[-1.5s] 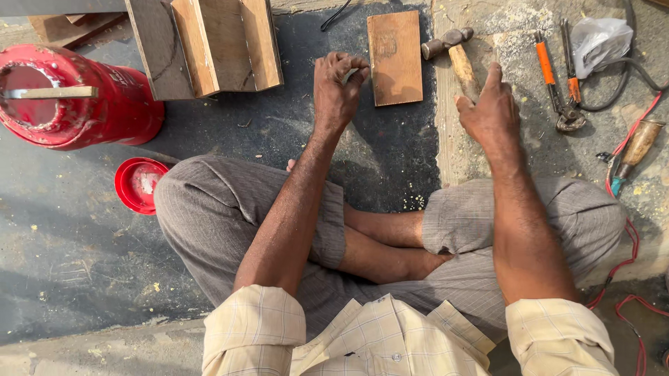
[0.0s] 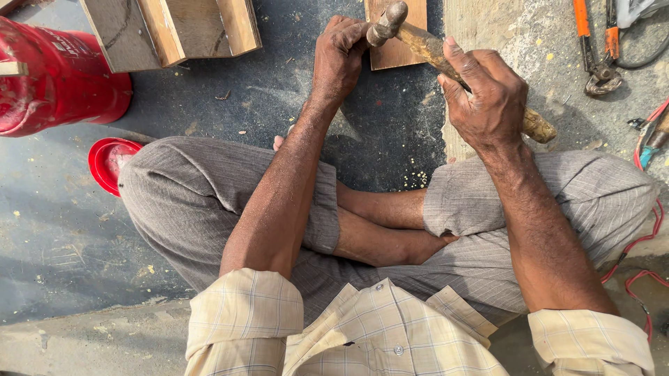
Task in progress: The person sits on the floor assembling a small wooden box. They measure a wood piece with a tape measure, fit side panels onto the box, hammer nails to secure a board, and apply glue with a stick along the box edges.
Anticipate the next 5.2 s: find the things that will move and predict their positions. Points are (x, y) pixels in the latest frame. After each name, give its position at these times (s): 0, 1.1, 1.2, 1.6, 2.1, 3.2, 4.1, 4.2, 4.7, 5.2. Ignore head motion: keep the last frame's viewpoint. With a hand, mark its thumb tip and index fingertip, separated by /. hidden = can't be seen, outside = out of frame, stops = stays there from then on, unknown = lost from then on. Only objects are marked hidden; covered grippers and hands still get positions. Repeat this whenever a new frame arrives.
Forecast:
wooden-handled hammer: (444, 63) (445, 62) (450, 61) (442, 67) (451, 71) (454, 172) (454, 172) (454, 172) (454, 172) (503, 141)
clear plastic bag of nails: (640, 10) (640, 10) (640, 10) (640, 10) (640, 10) (640, 10) outside outside stops
left hand: (373, 37)/(378, 30) (375, 34)/(380, 29) (373, 34)/(379, 31) (374, 34)/(378, 28) (374, 37)/(374, 22) (374, 69)/(366, 63) (364, 33)/(363, 7) (393, 43)/(395, 20) (429, 74)/(438, 51) outside
right hand: (437, 81)/(445, 44) (438, 79)/(446, 47) (444, 75)/(455, 46) (442, 79)/(446, 48) (442, 80)/(449, 48) (470, 125)/(470, 105) outside (571, 12)/outside (446, 64)/(455, 50) (475, 130)/(485, 86)

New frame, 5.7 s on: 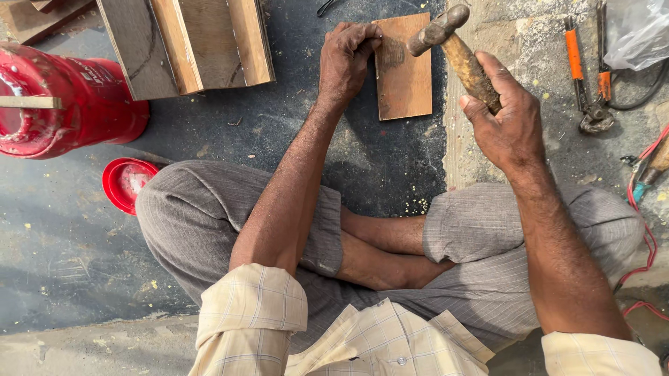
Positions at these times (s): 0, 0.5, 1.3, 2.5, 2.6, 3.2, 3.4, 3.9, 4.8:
wooden-handled hammer: (481, 89) (458, 81) (451, 73) (459, 75) (440, 87) (439, 82) (438, 82) (440, 86) (454, 117)
left hand: (376, 40)/(377, 36) (376, 39)/(379, 38) (378, 40)/(381, 38) (387, 65)/(372, 6) (389, 65)/(369, 6) (386, 65)/(367, 5) (387, 63)/(367, 4) (385, 62)/(370, 7) (388, 64)/(381, 29)
right hand: (463, 101)/(483, 55) (442, 96)/(460, 48) (437, 84)/(447, 49) (443, 82)/(459, 47) (433, 86)/(445, 50) (426, 83)/(438, 44) (424, 86)/(436, 46) (422, 88)/(434, 50) (443, 124)/(441, 96)

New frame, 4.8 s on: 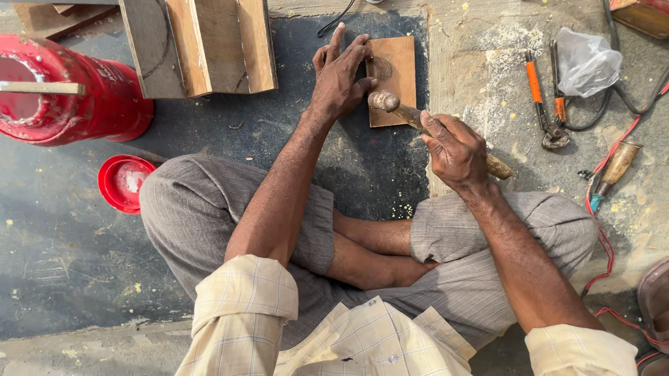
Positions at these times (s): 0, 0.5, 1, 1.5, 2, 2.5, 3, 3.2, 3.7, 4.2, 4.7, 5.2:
wooden-handled hammer: (434, 128) (438, 131) (494, 130) stops
small plywood board with dark stamp: (392, 80) (392, 80) (392, 80) (400, 87) (383, 102) (370, 109) (366, 104) (369, 101) (360, 93) (509, 63) (371, 40) (320, 50)
stepped plywood box assembly: (201, 46) (201, 46) (199, 37) (250, 51) (298, 93) (295, 98) (296, 95) (296, 94) (289, 91) (346, 114) (346, 100) (352, 99)
left hand: (375, 87)/(369, 57) (373, 85)/(367, 56) (300, 64)/(266, 26) (259, 78)/(258, 67) (327, 108)/(314, 86) (344, 125)/(326, 77) (349, 127)/(336, 77) (352, 127)/(339, 80) (337, 108)/(327, 74) (318, 59)/(316, 36) (315, 64)/(313, 14) (322, 58)/(319, 2)
right hand: (424, 139)/(423, 113) (427, 134)/(427, 107) (443, 104)/(467, 87) (400, 89)/(400, 88) (390, 107)/(382, 90) (387, 110)/(382, 88) (389, 103)/(383, 81) (390, 100)/(384, 79) (383, 85)/(412, 40) (505, 58)/(523, 28) (386, 20)/outside (355, 33)/outside

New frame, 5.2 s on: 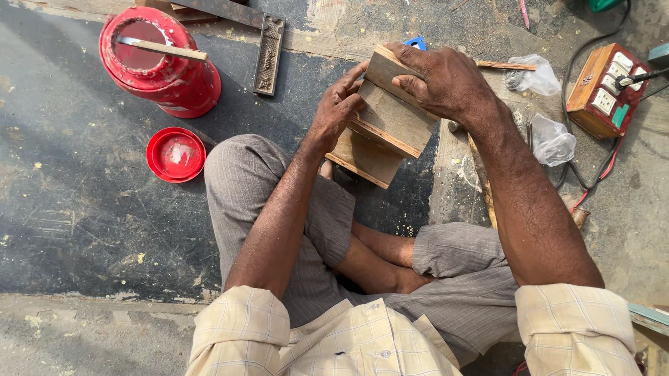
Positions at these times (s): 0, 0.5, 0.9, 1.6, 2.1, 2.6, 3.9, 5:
small plywood board with dark stamp: (397, 78) (398, 83) (406, 110) (400, 105) (375, 79) (408, 112) (368, 99) (386, 112)
stepped plywood box assembly: (382, 133) (379, 135) (377, 140) (371, 140) (300, 114) (347, 115) (311, 117) (345, 143)
left hand: (360, 101)/(366, 63) (369, 93)/(374, 71) (372, 89)/(377, 78) (358, 81)/(363, 76) (332, 99)/(331, 87) (380, 161)/(389, 138) (356, 53)/(356, 35) (371, 70)/(364, 83)
right hand: (395, 86)/(391, 45) (396, 92)/(394, 53) (416, 94)/(421, 53) (415, 125)/(415, 106) (420, 109)/(386, 92) (410, 127)/(395, 116) (379, 105)/(371, 100) (370, 155)/(371, 153)

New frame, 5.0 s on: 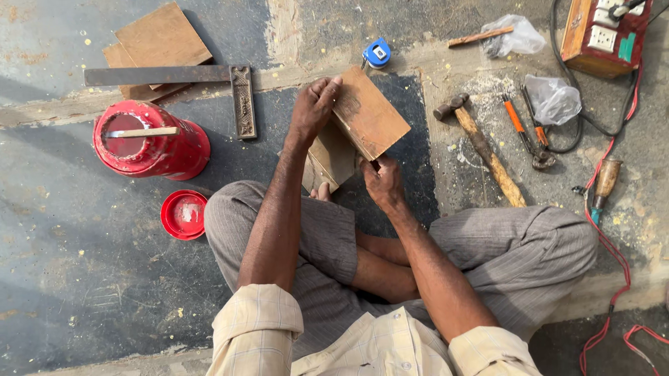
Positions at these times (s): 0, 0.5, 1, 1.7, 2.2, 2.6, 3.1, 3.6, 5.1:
small plywood board with dark stamp: (367, 113) (353, 120) (360, 117) (397, 117) (410, 136) (397, 151) (373, 158) (390, 155) (367, 90)
stepped plywood box assembly: (334, 155) (329, 165) (329, 163) (303, 158) (333, 164) (360, 169) (341, 182) hidden (339, 147)
metal try square: (207, 74) (207, 74) (207, 74) (198, 68) (186, 75) (214, 91) stops
plain brown plywood piece: (164, 40) (164, 40) (164, 40) (164, 40) (164, 40) (157, 49) hidden hidden (419, 122)
left hand: (338, 78)/(338, 91) (321, 86)/(321, 103) (323, 84)/(328, 88) (371, 86)/(375, 91) (381, 105)/(386, 108) (368, 118)/(377, 120) (348, 122)/(356, 124) (366, 120)/(374, 126) (324, 53)/(335, 60)
right hand: (363, 158)/(364, 155) (361, 186)/(355, 160) (415, 162)/(411, 154) (227, 96)/(225, 58) (181, 54)/(227, 42) (162, 48)/(218, 44) (227, 8)/(270, 12) (190, 8)/(203, 15) (406, 150)/(413, 150)

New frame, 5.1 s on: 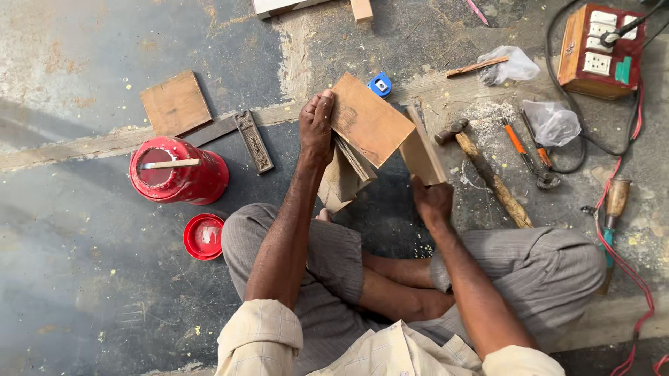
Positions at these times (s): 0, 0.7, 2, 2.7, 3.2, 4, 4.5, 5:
small plywood board with dark stamp: (368, 119) (402, 119) (409, 130) (406, 114) (335, 104) (249, 208) (264, 279) (246, 285)
stepped plywood box assembly: (343, 172) (345, 174) (355, 162) (363, 167) (355, 168) (341, 162) (343, 164) (327, 166)
plain brown plywood piece: (421, 146) (365, 155) (375, 154) (384, 157) (378, 155) (359, 148) (356, 152) (335, 147)
left hand: (327, 89)/(337, 95) (346, 78)/(353, 90) (362, 72)/(372, 84) (364, 73)/(372, 90) (279, 78)/(291, 77) (220, 167)/(228, 170) (263, 239)/(265, 239) (182, 169)/(202, 174)
right hand: (409, 173)/(417, 173) (367, 179)/(374, 178) (378, 177)/(384, 172) (386, 172)/(392, 172) (386, 180)/(391, 166) (373, 181)/(379, 171) (368, 187)/(386, 170) (359, 185)/(359, 164)

